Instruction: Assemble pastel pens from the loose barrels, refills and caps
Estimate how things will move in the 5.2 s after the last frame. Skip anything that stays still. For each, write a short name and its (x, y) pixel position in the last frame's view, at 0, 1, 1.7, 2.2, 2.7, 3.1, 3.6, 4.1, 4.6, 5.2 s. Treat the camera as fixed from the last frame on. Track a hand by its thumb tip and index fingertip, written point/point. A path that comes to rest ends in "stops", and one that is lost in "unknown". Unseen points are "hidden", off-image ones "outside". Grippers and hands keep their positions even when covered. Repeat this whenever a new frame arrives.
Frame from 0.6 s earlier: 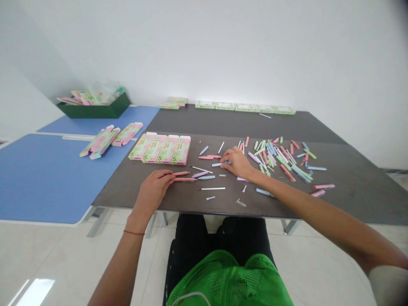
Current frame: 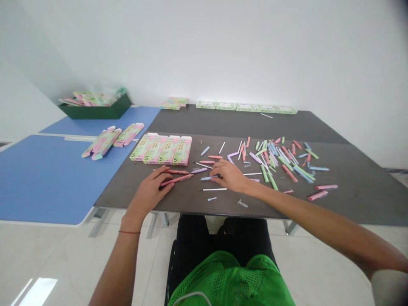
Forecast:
blue tapered pen grip: (207, 178) (205, 190) (186, 189) hidden hidden hidden hidden hidden (187, 187) (187, 187)
white pen refill: (214, 190) hidden (211, 189) (226, 177) (238, 177) (241, 182) (243, 185) (241, 190) stops
small metal spring: hidden hidden (203, 178) (203, 178) (210, 179) (218, 181) (221, 185) (223, 189) stops
left hand: (173, 183)/(173, 178) (204, 189)/(204, 186) (180, 191)/(183, 188) (194, 183)/(197, 177) (200, 176)/(201, 181) (213, 184)/(216, 185) (218, 190)/(218, 188) (221, 194)/(222, 187) (223, 194)/(221, 185) (222, 196)/(222, 196)
right hand: (212, 179)/(211, 179) (205, 193)/(202, 193) (214, 190)/(214, 191) (234, 177)/(233, 181) (249, 178)/(246, 182) (252, 182)/(248, 186) (256, 186)/(249, 189) (251, 189)/(245, 194) (244, 191)/(245, 195) (245, 192)/(245, 196)

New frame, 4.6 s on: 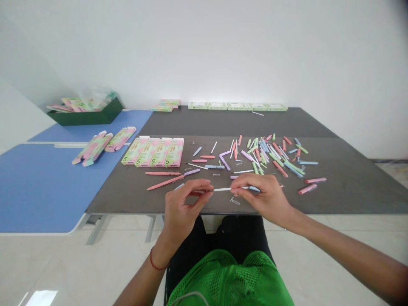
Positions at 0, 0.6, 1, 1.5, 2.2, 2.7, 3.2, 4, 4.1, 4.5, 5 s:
blue pen upper barrel: (215, 167) (215, 167) (215, 167) (215, 167) (216, 162) (228, 186) (227, 189) (257, 182) (260, 179) (246, 190) (226, 184)
white pen refill: (222, 190) (224, 189) (224, 190) (220, 198) (184, 199) (194, 192) (198, 191) (193, 195) stops
small translucent click mechanism: (216, 175) (216, 175) (216, 175) (216, 175) (216, 175) (216, 175) (216, 175) (218, 177) (218, 177) (224, 196) (207, 201)
small metal spring: (212, 190) (212, 190) (213, 192) hidden hidden hidden hidden (180, 197) stops
left hand: (212, 193)/(210, 184) (211, 195)/(212, 195) (212, 196)/(214, 193) (211, 203)/(213, 203) (177, 206)/(180, 203) (184, 196)/(185, 196) (185, 194)/(186, 193) (213, 176)/(214, 180) (214, 175)/(214, 180) (221, 202)/(224, 202) (205, 204)/(208, 204)
right hand: (233, 189)/(233, 193) (234, 190)/(233, 194) (235, 191)/(233, 195) (228, 200)/(227, 197) (214, 164)/(209, 162) (226, 188)/(221, 183) (225, 189)/(220, 187) (256, 184)/(252, 181) (258, 183)/(254, 181) (227, 195)/(227, 197) (220, 198)/(216, 180)

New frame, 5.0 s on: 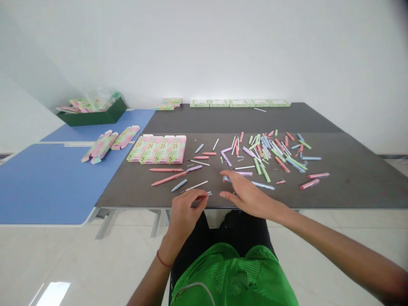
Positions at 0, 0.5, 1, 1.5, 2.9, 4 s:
blue pen upper barrel: (227, 178) (214, 182) (219, 179) stops
small blue pen plunger: (209, 194) (209, 194) (206, 193) (214, 203) (212, 203) (211, 202)
small translucent click mechanism: (208, 195) (209, 198) (209, 201) stops
left hand: (207, 198)/(210, 198) (208, 203)/(210, 202) (203, 195)/(206, 197) (203, 211)/(211, 210) stops
right hand: (222, 193)/(217, 175) (219, 181)/(212, 182) (207, 200)/(209, 201) (220, 200)/(218, 200) (217, 200)/(215, 201) (217, 201)/(216, 201)

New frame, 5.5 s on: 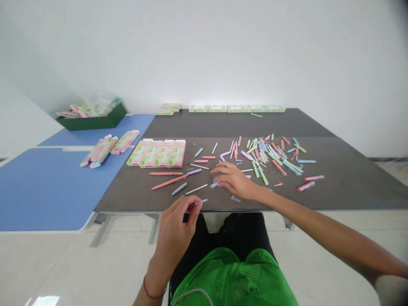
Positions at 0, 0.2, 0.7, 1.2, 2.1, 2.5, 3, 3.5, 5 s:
blue pen upper barrel: (216, 184) (224, 191) (224, 197) (224, 199) (230, 208) (229, 205) (236, 202) (233, 195) (209, 176)
white pen refill: (196, 190) (196, 190) (196, 190) (196, 190) (196, 190) (199, 188) (195, 188) (204, 185) (202, 196)
small blue pen plunger: (204, 201) (209, 205) (220, 200) hidden hidden hidden hidden hidden hidden
small translucent click mechanism: (201, 201) (205, 208) (217, 202) hidden hidden hidden hidden hidden hidden
left hand: (200, 206)/(201, 206) (205, 212)/(208, 210) (215, 210)/(218, 208) (218, 208)/(223, 200) (215, 219)/(216, 207) (192, 198)/(193, 191) (187, 195)/(188, 194) (194, 196)/(194, 193) (190, 198)/(193, 198)
right hand: (217, 185)/(213, 186) (224, 190)/(216, 190) (227, 197)/(219, 197) (226, 201)/(220, 197) (232, 209)/(227, 206) (233, 207)/(226, 203) (239, 203)/(233, 201) (237, 197)/(232, 194) (213, 177)/(212, 180)

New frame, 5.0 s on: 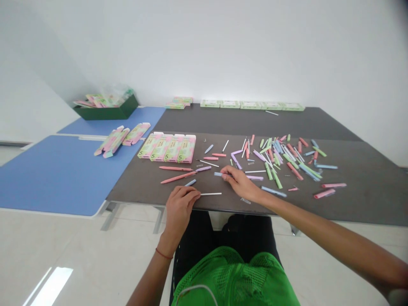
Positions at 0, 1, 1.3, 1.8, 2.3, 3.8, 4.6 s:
blue tapered pen grip: (190, 183) (189, 184) (189, 183) (190, 184) (187, 187) (202, 199) (207, 202)
white pen refill: (210, 194) (207, 189) (207, 189) (199, 191) (208, 184) (218, 196) hidden
small metal spring: (193, 192) (193, 192) (193, 192) (193, 193) (200, 182) hidden hidden
left hand: (198, 195)/(201, 195) (185, 185)/(187, 184) (185, 186)/(188, 184) (185, 186)/(187, 185) (180, 191)/(184, 186) (201, 203)/(203, 198) (208, 204)/(210, 201)
right hand: (222, 175)/(222, 178) (219, 177)/(210, 176) (218, 178)/(209, 177) (203, 195)/(203, 193) (209, 185)/(209, 188) (216, 197)/(212, 189) (209, 184)/(206, 188)

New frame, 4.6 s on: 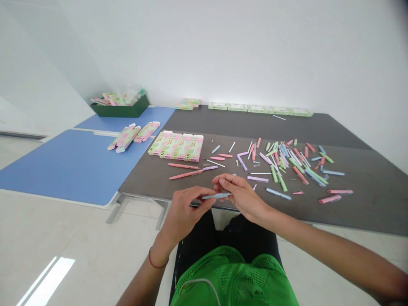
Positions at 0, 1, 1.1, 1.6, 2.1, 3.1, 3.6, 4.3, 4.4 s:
blue pen upper barrel: (229, 175) (229, 175) (226, 178) (235, 180) (239, 187) (240, 192) (237, 194) (230, 198) (229, 198)
blue tapered pen grip: (215, 196) (203, 196) (199, 197) (199, 206) (205, 211) (219, 207) (216, 207) hidden hidden
white pen refill: hidden (219, 191) (216, 190) (218, 196) (224, 201) (230, 201) (228, 201) (232, 199) hidden
left hand: (215, 200)/(217, 197) (210, 196)/(211, 197) (207, 195)/(208, 196) (205, 205)/(207, 203) (209, 211)/(213, 208) (219, 213)/(220, 209) (216, 212)/(217, 209) (221, 204)/(222, 209) (221, 201)/(220, 210)
right hand: (217, 180)/(214, 184) (227, 175)/(221, 169) (229, 179)/(222, 175) (241, 183)/(232, 181) (243, 190)/(233, 185) (243, 194)/(232, 188) (243, 195)/(231, 189) (242, 198)/(230, 195) (241, 198)/(230, 196)

